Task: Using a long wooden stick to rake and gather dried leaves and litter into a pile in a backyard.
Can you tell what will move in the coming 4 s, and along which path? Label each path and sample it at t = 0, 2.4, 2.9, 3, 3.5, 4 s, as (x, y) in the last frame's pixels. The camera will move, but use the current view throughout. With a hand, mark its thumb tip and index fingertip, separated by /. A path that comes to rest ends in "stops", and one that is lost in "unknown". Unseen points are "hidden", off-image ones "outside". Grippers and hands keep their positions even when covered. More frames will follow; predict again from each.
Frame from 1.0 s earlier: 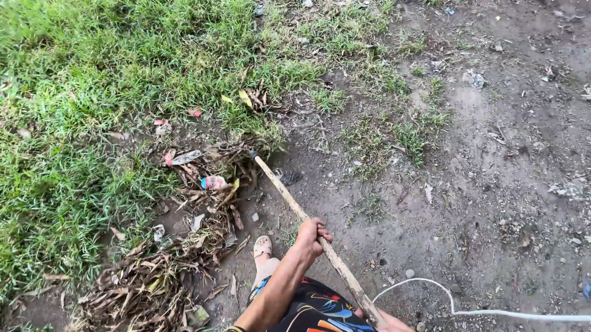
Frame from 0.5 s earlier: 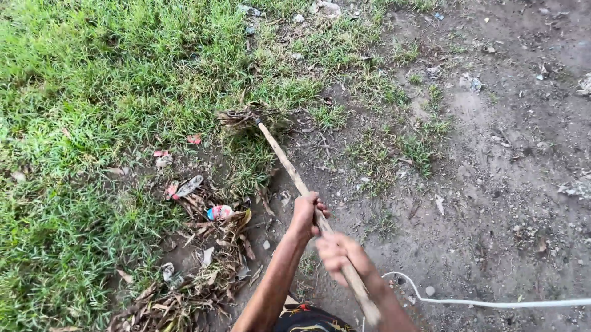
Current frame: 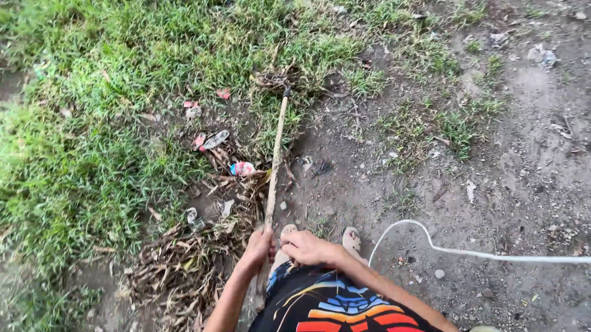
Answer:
long wooden-handled rake: (274, 180) (348, 74) (344, 11) (340, 11) outside outside
clump of dried leaves and grass: (279, 79) outside outside outside outside outside
right hand: (283, 246)/(285, 252) (340, 88)/(343, 87) (332, 23)/(337, 27) (331, 24)/(336, 24) outside outside

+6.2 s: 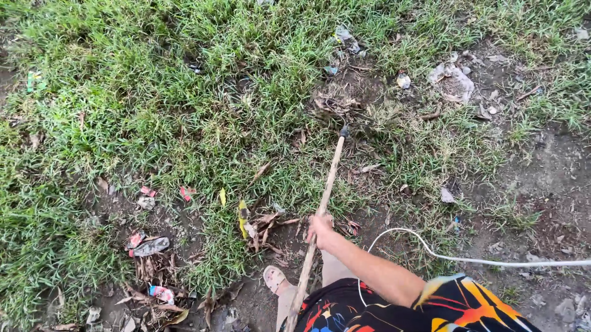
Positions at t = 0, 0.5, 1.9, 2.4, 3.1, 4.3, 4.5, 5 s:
long wooden-handled rake: (321, 212) (321, 184) (322, 184) (343, 168) (321, 241) outside (359, 317) outside
clump of dried leaves and grass: (340, 105) (339, 63) (342, 58) (345, 71) (316, 158) (344, 301) (345, 256) (358, 278)
right hand: (313, 221)/(314, 222) (316, 192)/(314, 194) (312, 200)/(310, 203) (340, 195)/(347, 181) (316, 265)/(322, 250) outside outside outside

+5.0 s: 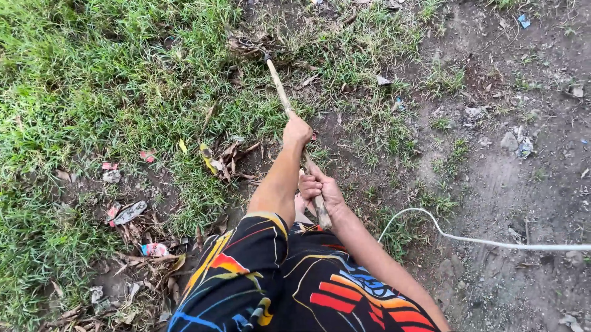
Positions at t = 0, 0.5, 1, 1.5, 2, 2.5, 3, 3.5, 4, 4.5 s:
long wooden-handled rake: (297, 127) (320, 186) (326, 182) (386, 165) (398, 44) (356, 57) (349, 123) (349, 197) (319, 325) (294, 327)
clump of dried leaves and grass: (257, 48) (273, 108) (282, 116) (309, 101) outside outside (333, 48) (337, 122) (339, 247) (329, 242)
left hand: (303, 129)/(289, 115) (329, 182)/(315, 174) (331, 172)/(318, 166) (387, 153)/(385, 153) (399, 52)/(397, 49) (358, 68)/(348, 56) (355, 121)/(345, 115) (356, 183)/(345, 176) (332, 315)/(322, 282) outside/(296, 316)
right hand: (309, 168)/(312, 177) (344, 238)/(345, 245) (354, 236)/(355, 242) (449, 238)/(454, 243) (436, 101)/(421, 90) (364, 89)/(365, 98) (359, 160)/(360, 171) (356, 250)/(353, 257) outside outside

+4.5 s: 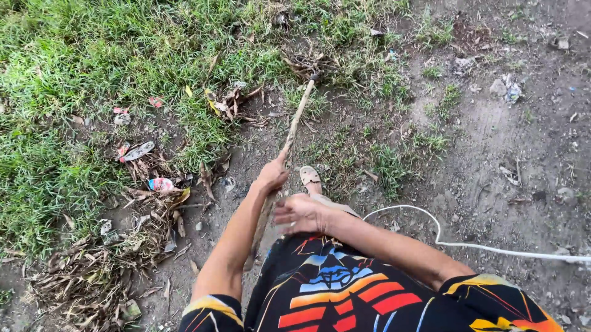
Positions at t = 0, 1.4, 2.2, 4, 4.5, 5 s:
long wooden-handled rake: (284, 155) (231, 157) (222, 186) (245, 140) (225, 24) (222, 55)
clump of dried leaves and grass: (311, 66) (243, 79) (229, 54) (208, 31) outside outside
left hand: (286, 174)/(286, 148) (183, 203)/(189, 193) (180, 305)/(176, 314) unknown
right hand: (277, 206)/(277, 206) (254, 130)/(257, 131) (226, 188)/(230, 188) (237, 135)/(241, 135) (238, 38)/(234, 40) (233, 71)/(237, 69)

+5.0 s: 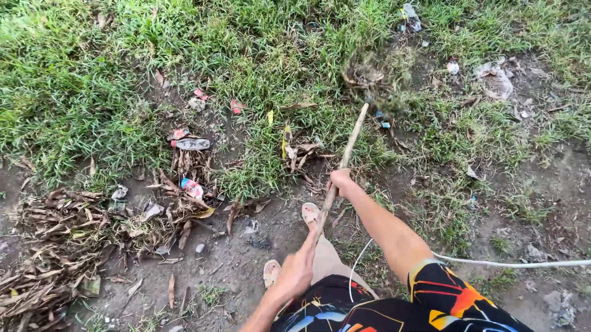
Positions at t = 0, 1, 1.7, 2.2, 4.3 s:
long wooden-handled rake: (339, 175) (312, 198) (290, 253) (278, 268) (349, 276)
clump of dried leaves and grass: (368, 76) (344, 124) (309, 187) (300, 194) (444, 189)
left hand: (312, 246)/(318, 221) (277, 273)/(279, 254) outside outside outside
right hand: (334, 175)/(337, 171) (315, 187)/(327, 167) (296, 226)/(308, 205) (287, 243)/(298, 223) (348, 267)/(345, 271)

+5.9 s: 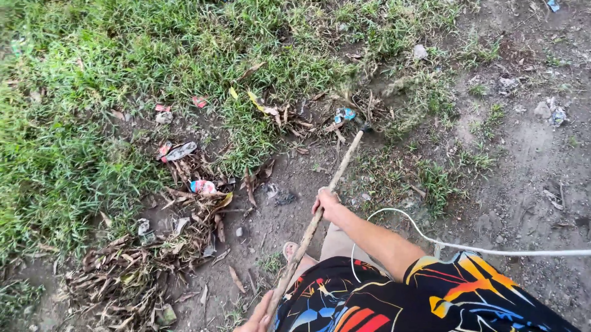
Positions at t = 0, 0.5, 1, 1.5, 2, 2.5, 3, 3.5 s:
long wooden-handled rake: (322, 206) (317, 235) (365, 112) (406, 15) (406, 16) (424, 22) (423, 36) (423, 66)
clump of dried leaves and grass: (371, 109) (352, 119) outside outside outside outside outside outside
crumpled blue wrapper: (344, 115) (341, 127) (339, 135) stops
right hand: (318, 203)/(318, 199) (312, 228)/(318, 235) (363, 108)/(364, 108) (393, 36)/(394, 40) (389, 45)/(389, 44) (421, 62)/(422, 64) (426, 74)/(423, 75) (420, 114)/(416, 108)

